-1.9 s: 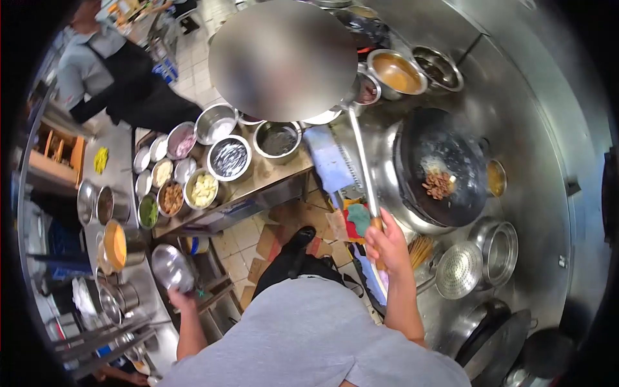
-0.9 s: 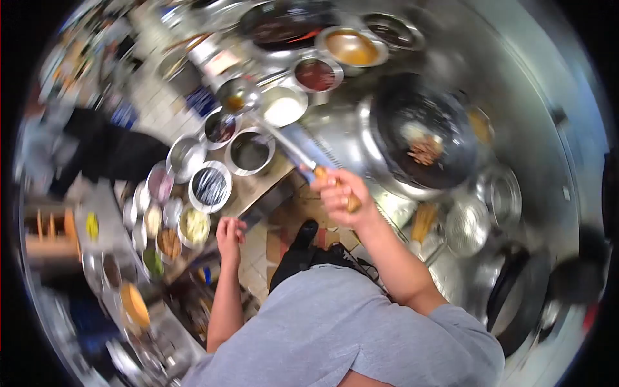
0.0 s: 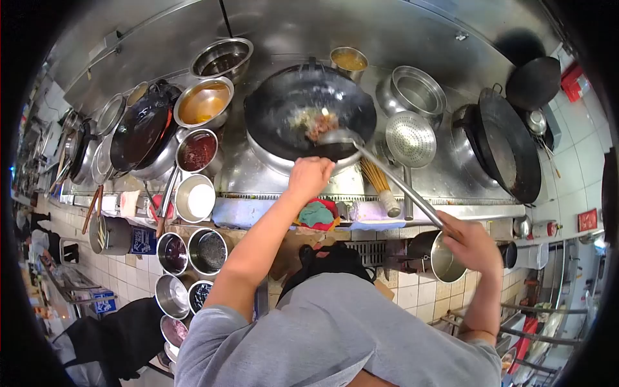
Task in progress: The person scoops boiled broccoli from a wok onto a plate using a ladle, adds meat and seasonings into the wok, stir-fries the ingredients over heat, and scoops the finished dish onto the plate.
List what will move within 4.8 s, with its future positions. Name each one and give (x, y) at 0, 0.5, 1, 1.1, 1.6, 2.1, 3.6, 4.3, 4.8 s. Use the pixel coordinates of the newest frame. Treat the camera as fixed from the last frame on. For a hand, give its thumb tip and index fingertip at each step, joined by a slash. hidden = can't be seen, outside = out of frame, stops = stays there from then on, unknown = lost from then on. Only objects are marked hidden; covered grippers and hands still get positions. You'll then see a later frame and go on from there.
long steel ladle with wooden handle: (385, 170) (339, 125) (357, 173) (349, 163) (381, 131) (482, 229) (442, 196) (363, 134) (331, 125)
black wok with loop handles: (309, 111) (309, 133) (305, 132) (307, 126) (311, 122) (317, 107) (312, 110) stops
meat pieces with garlic: (318, 124) (310, 76) (310, 100) (310, 105) (310, 129) (320, 116) (313, 118) (313, 118) (307, 122)
left hand: (333, 166)/(328, 166) (340, 208)/(331, 213) (347, 180)/(333, 185) (346, 171)/(333, 177) (339, 175)/(327, 179) (321, 164)/(324, 159) (331, 162)/(332, 158) (319, 193)/(323, 185) (290, 227)/(293, 222)
right hand: (450, 240)/(442, 210) (381, 189)/(375, 164) (428, 227)/(413, 201) (408, 211)/(394, 189) (411, 208)/(407, 188) (456, 282)/(458, 274) (463, 264)/(448, 247) (378, 187)/(380, 172) (365, 165)/(361, 148)

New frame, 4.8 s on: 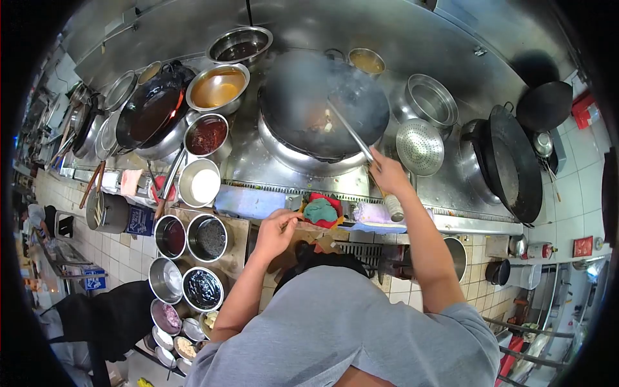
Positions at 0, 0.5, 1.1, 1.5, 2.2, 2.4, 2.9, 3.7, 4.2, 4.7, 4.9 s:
long steel ladle with wooden handle: (346, 124) (387, 155) (406, 125) (322, 235) (247, 323) (246, 323) (262, 314) (402, 149) (405, 153) (399, 148) (397, 143)
red-capped squeeze bottle with yellow band: hidden hidden hidden hidden hidden hidden hidden (303, 256) (335, 143) (334, 147) (321, 149)
left hand: (296, 221)/(300, 216) (316, 208)/(316, 203) (356, 177)/(348, 161) outside unknown
right hand: (376, 167)/(373, 150) (445, 211)/(440, 189) (427, 180)/(421, 169) (394, 253)/(378, 240) (317, 318)/(299, 307) (315, 323)/(299, 313) (336, 307)/(320, 307) (424, 208)/(420, 190) (426, 213)/(419, 194) (417, 198)/(412, 181) (417, 192)/(411, 175)

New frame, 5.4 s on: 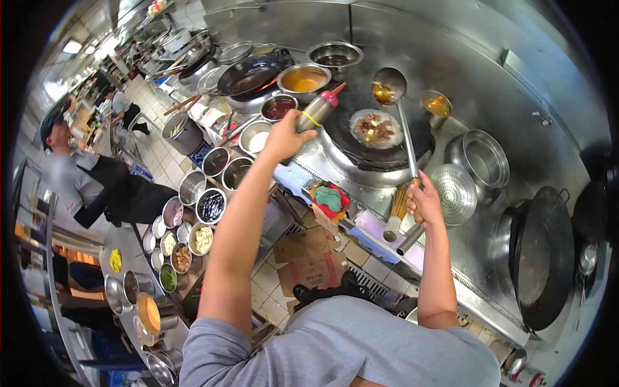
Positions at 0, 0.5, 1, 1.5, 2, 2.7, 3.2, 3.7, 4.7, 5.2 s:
long steel ladle with wooden handle: (405, 131) (395, 141) (276, 157) (247, 185) (252, 193) (236, 193) (233, 191) (235, 191) (407, 139) (423, 139)
red-capped squeeze bottle with yellow band: (314, 113) (70, 244) hidden hidden hidden hidden hidden hidden hidden hidden
dark sauce squeeze bottle with red nozzle: hidden hidden hidden hidden hidden (142, 299) (157, 297) (160, 297) (315, 135) (340, 108)
left hand: (313, 133)/(300, 115) (72, 252)/(70, 235) unknown
right hand: (410, 187)/(415, 172) (412, 181)/(405, 182) (327, 194)/(328, 186) (280, 227)/(281, 213) (280, 226)/(282, 210) (262, 223)/(266, 213) (259, 218)/(262, 210) (262, 217)/(264, 210) (411, 199)/(417, 183) (432, 190)/(430, 179)

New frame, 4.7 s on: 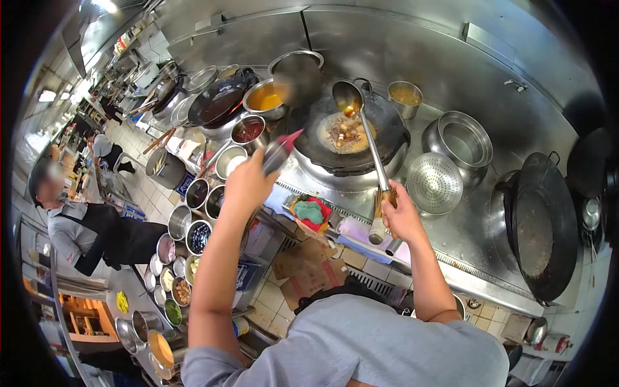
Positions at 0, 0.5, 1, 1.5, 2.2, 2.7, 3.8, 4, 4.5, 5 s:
long steel ladle with wooden handle: (369, 140) (387, 137) (354, 153) (352, 139) (378, 167) (364, 139) (347, 144) (338, 143) (336, 145) (394, 93)
dark sauce squeeze bottle with red nozzle: (274, 157) (297, 123) (181, 187) hidden hidden hidden hidden hidden hidden hidden
meat pieces with garlic: (346, 133) (346, 133) (346, 133) (340, 135) (339, 136) (339, 136) (334, 126) (325, 132) (348, 135) (346, 134)
left hand: (275, 175)/(261, 156) (308, 117)/(292, 106) (172, 184)/(174, 169) unknown
right hand: (384, 201)/(388, 183) (405, 188)/(402, 176) (368, 192)/(370, 179) (361, 173)/(364, 163) (388, 200)/(394, 188) (366, 170)/(368, 168) (355, 176)/(360, 174) (353, 166)/(350, 166) (368, 193)/(368, 175) (393, 129)/(402, 122)

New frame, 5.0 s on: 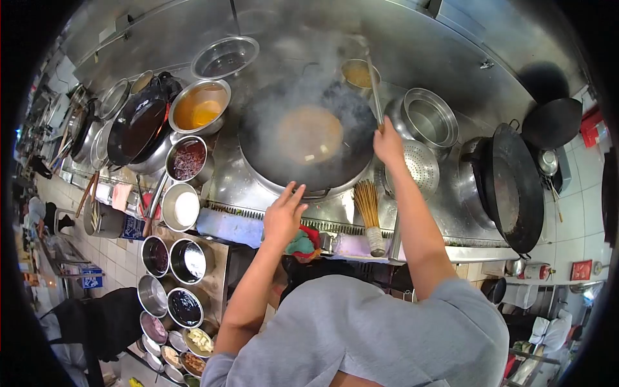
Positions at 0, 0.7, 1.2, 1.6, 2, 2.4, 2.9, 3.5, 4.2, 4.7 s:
long steel ladle with wooden handle: (374, 87) (437, 131) (464, 89) (405, 137) (228, 217) (208, 232) (204, 234) (213, 239) (346, 181) (348, 180)
green cloth: (301, 244) (301, 244) (301, 244) (301, 244) (301, 244) (301, 244) (301, 244) (301, 244) (306, 232) (253, 294)
left hand: (306, 207)/(304, 193) (262, 270)/(261, 266) (233, 257)/(232, 251) (189, 240)/(169, 232) (191, 226)/(168, 228) (191, 226)/(169, 229) (191, 226)/(169, 226) (226, 248)/(217, 242) (309, 247)/(295, 228) (261, 293)/(258, 288)
right hand: (378, 133)/(385, 122) (437, 144)/(436, 145) (459, 105)/(460, 108) (408, 203)/(410, 193) (293, 266)/(285, 242) (262, 262)/(251, 242) (252, 266)/(247, 249) (279, 262)/(259, 263) (378, 233)/(374, 213) (377, 235)/(376, 216)

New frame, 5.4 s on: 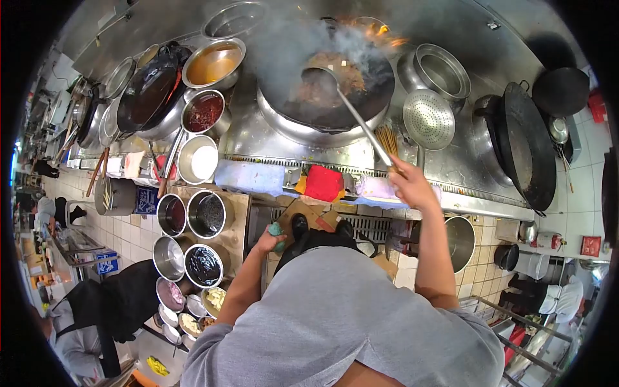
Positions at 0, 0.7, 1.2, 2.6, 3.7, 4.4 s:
long steel ladle with wooden handle: (355, 114) (353, 85) (360, 96) (376, 132) (377, 136) (381, 129)
green cloth: (276, 234) (271, 236) (264, 244) (319, 125) (326, 149) (316, 135)
meat pieces with garlic: (329, 81) (326, 84) (330, 87) hidden (328, 109) (326, 76)
left hand: (286, 235)/(280, 229) (280, 240)/(274, 234) (273, 245)/(262, 243) (327, 119)/(327, 122) (328, 131)/(332, 137) (315, 118)/(327, 135)
right hand: (389, 173)/(389, 154) (365, 127)/(368, 117) (382, 149)/(383, 131) (420, 213)/(420, 185) (442, 193)/(432, 165) (420, 201)/(420, 176)

